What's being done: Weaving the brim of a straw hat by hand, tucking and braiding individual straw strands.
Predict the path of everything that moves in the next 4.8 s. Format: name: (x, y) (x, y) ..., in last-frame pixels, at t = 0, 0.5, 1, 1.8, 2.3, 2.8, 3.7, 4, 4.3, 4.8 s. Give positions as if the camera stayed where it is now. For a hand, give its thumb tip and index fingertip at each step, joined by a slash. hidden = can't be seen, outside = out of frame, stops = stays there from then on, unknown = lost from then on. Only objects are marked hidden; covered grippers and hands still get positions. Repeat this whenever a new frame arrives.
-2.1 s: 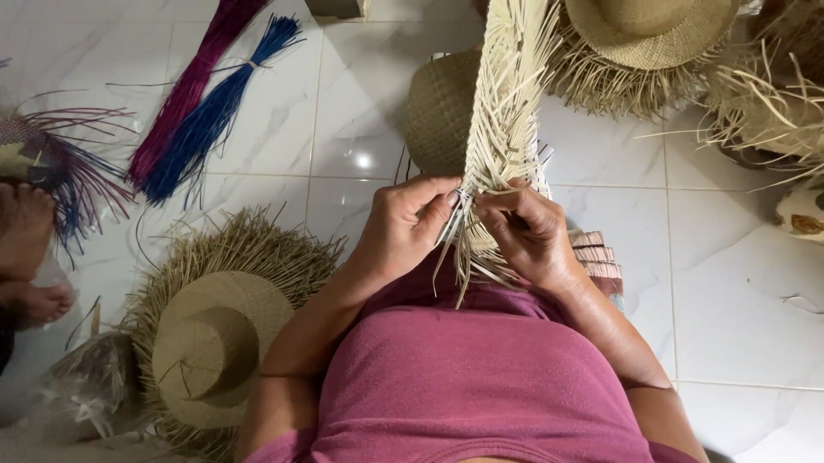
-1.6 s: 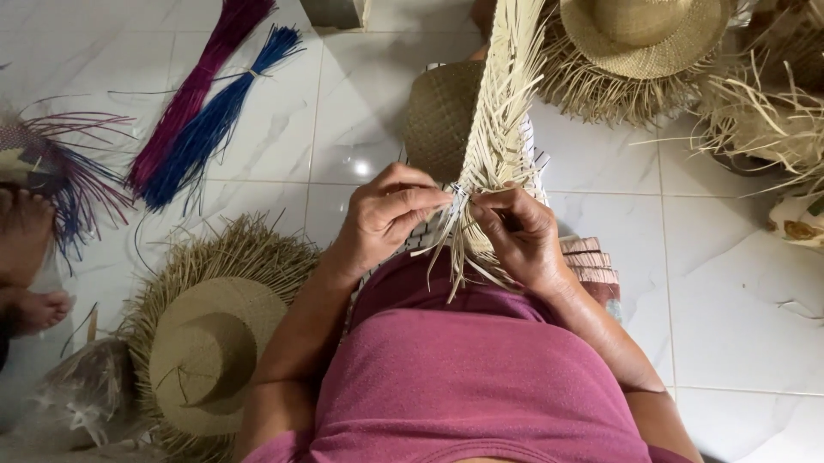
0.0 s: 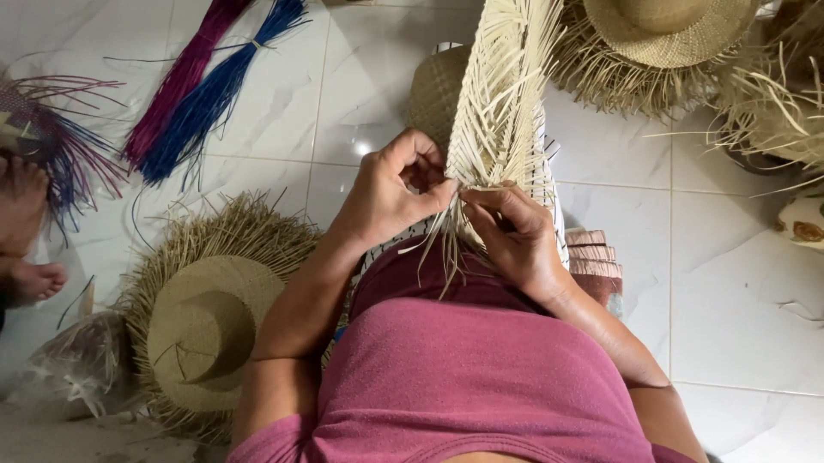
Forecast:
unfinished pale straw hat: (496, 109) (493, 111) (492, 112) (495, 111) (492, 113) (490, 113) (478, 114) stops
left hand: (456, 188)/(440, 168) (458, 189)/(449, 193) (444, 177)/(442, 185) (433, 166)/(433, 182) (429, 182)/(433, 175) (430, 178)/(428, 167) (448, 189)/(446, 185) (436, 188)/(452, 180) (437, 186)/(458, 176) (441, 194)/(461, 182)
right hand: (465, 209)/(463, 198) (463, 201)/(460, 190) (487, 213)/(462, 186) (472, 212)/(451, 189) (506, 209)/(488, 179) (466, 211)/(453, 194) (474, 209)/(465, 201) (480, 209)/(462, 193) (476, 209)/(463, 196) (478, 209)/(473, 202)

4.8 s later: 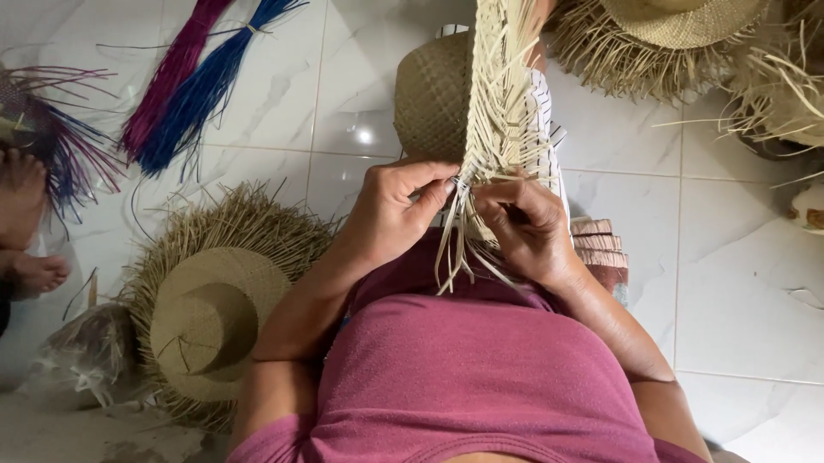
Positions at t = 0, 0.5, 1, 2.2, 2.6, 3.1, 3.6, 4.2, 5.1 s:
left hand: (442, 184)/(463, 172) (441, 177)/(460, 171) (446, 198)/(448, 187) (449, 188)/(446, 178) (448, 189)/(447, 181) (443, 185)/(445, 174) (445, 193)/(444, 177) (431, 187)/(439, 161) (432, 174)/(431, 178)
right hand: (481, 199)/(475, 192) (482, 196)/(486, 191) (483, 197)/(487, 190) (474, 208)/(477, 198) (474, 210)/(476, 198) (475, 209)/(476, 196) (474, 212)/(476, 198) (475, 203)/(467, 186) (494, 214)/(461, 181)

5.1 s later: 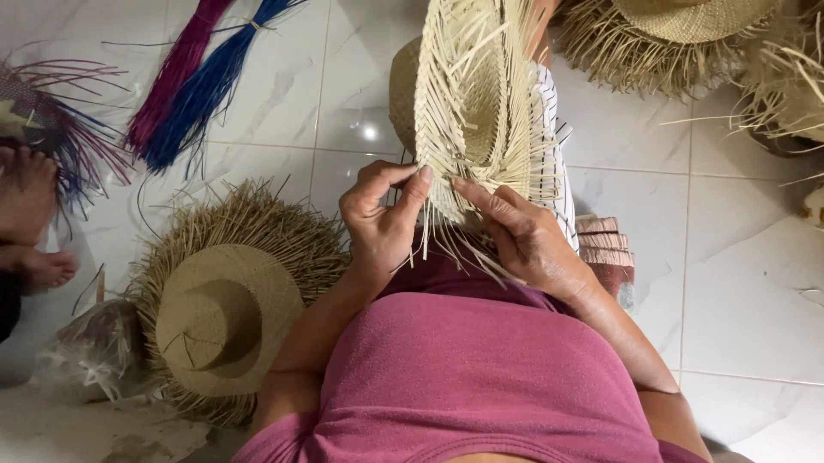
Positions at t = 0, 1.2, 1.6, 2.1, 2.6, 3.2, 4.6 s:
unfinished pale straw hat: (484, 103) (534, 120) (539, 128) (534, 129) (529, 126) stops
left hand: (429, 173)/(427, 177) (450, 181)/(448, 156) (442, 185)/(448, 157) (448, 171)/(448, 158) (454, 175)/(450, 168) (442, 178)/(456, 169) (452, 201)/(463, 198)
right hand: (493, 213)/(458, 180) (568, 152)/(556, 121) (482, 205)/(470, 185) (480, 207)/(468, 190) (478, 203)/(469, 188) (478, 203)/(470, 188) (479, 196)/(479, 190)

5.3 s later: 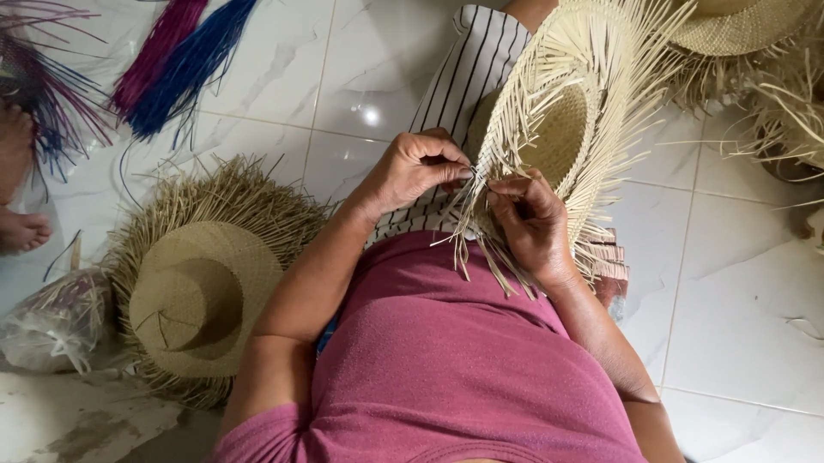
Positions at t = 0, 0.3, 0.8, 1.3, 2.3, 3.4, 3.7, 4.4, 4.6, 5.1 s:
unfinished pale straw hat: (556, 126) (558, 127) (556, 128) (555, 133) (554, 140) (552, 142) (552, 140) (554, 142) (548, 141) (544, 140)
left hand: (468, 174)/(468, 166) (466, 175)/(466, 168) (468, 172)/(470, 168) (477, 178)/(474, 186) (458, 174)/(459, 172) (463, 167)/(449, 183) (468, 173)/(451, 184) (463, 173)/(470, 159) (460, 174)/(463, 159) (456, 177)/(449, 158)
right hand: (492, 197)/(491, 191) (491, 198)/(490, 190) (492, 196)/(486, 181) (489, 200)/(481, 182) (514, 230)/(488, 202) (510, 229)/(488, 206) (509, 227)/(489, 208) (512, 212)/(498, 194) (491, 215)/(475, 193) (491, 213)/(475, 193)

